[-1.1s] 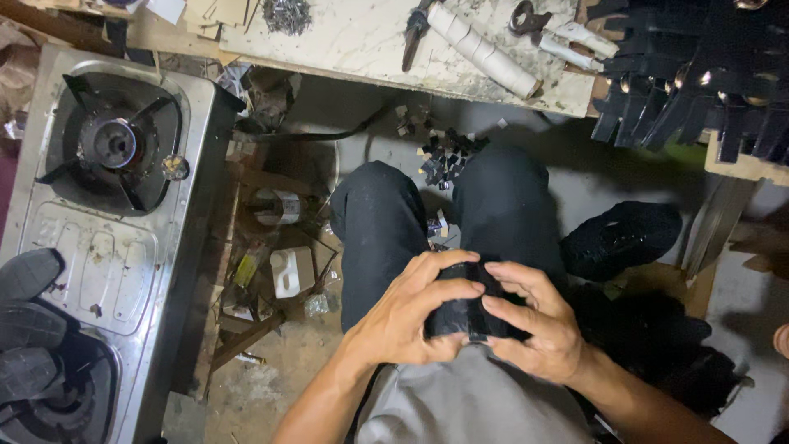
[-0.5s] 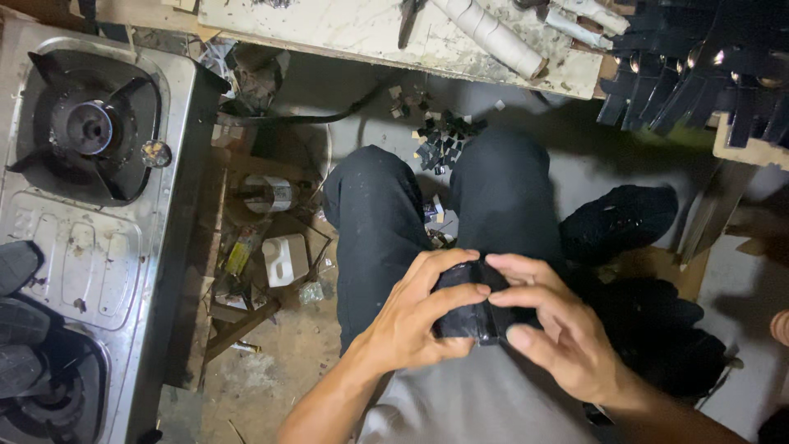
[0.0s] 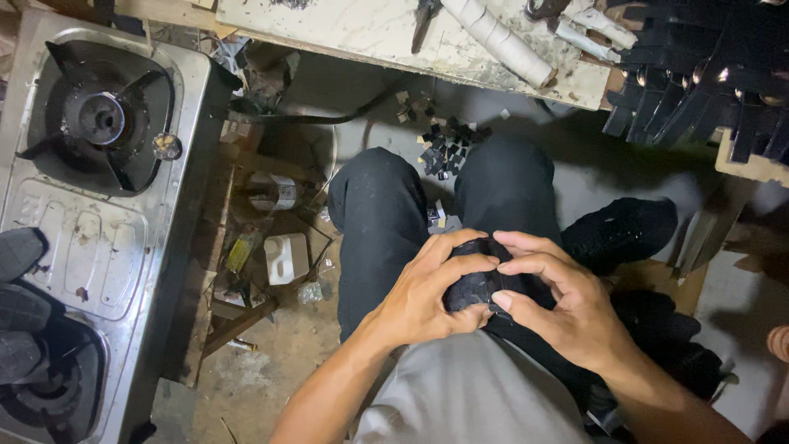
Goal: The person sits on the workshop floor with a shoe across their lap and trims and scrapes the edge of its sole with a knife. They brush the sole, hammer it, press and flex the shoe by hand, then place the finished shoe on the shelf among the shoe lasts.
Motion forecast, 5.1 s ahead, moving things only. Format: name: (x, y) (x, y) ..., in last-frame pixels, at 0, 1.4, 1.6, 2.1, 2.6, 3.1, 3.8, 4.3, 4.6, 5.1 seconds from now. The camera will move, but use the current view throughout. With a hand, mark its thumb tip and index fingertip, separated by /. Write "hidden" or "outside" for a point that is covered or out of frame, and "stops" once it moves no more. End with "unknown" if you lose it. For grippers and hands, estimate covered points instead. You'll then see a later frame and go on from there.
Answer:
black shoe upper on a wooden last: (481, 281) (473, 274) (481, 277) (455, 217) (445, 240) (442, 235) (439, 237) (432, 246) (431, 252) (458, 238)
left hand: (482, 313)/(491, 262) (480, 296)/(477, 234) (492, 309)/(483, 229) (519, 264)/(568, 241) (395, 260)/(369, 225) (374, 225)/(361, 217) (361, 222)/(356, 227) (346, 235)/(343, 240) (324, 244)/(324, 247) (353, 247)/(355, 249)
right hand: (503, 301)/(502, 272) (498, 280)/(498, 261) (519, 292)/(517, 270) (543, 249)/(545, 218) (523, 283)/(527, 258) (515, 275)/(526, 252) (513, 276)/(522, 252) (512, 285)/(517, 261) (520, 298)/(523, 255) (561, 249)/(556, 217)

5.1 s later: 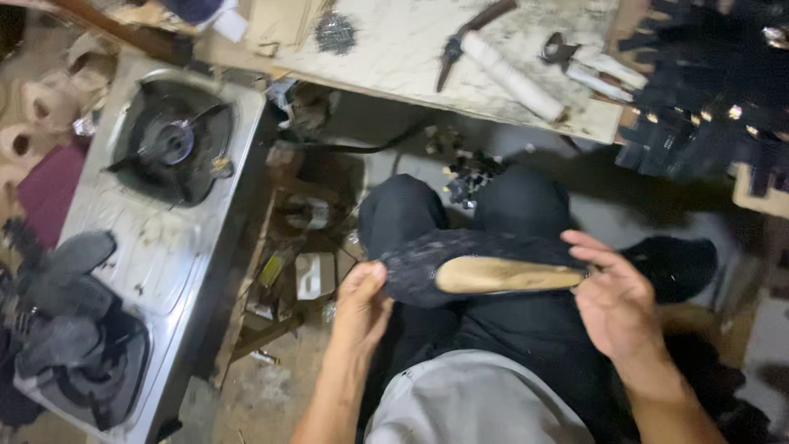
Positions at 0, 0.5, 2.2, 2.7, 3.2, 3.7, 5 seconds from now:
black shoe upper on a wooden last: (478, 268) (506, 254) (452, 214) (428, 187) (461, 244) (496, 314) (497, 319)
lasting pincers with white-wrapped handles: (592, 68) (592, 68) hidden hidden hidden (553, 320) (556, 302)
left hand: (378, 271)/(379, 272) (423, 265)/(428, 273) (451, 203)/(447, 172) (439, 166)/(446, 149) (464, 218)/(465, 180) (501, 293)/(504, 259) (509, 300)/(515, 260)
right hand: (583, 285)/(578, 253) (471, 313)/(476, 288) unknown

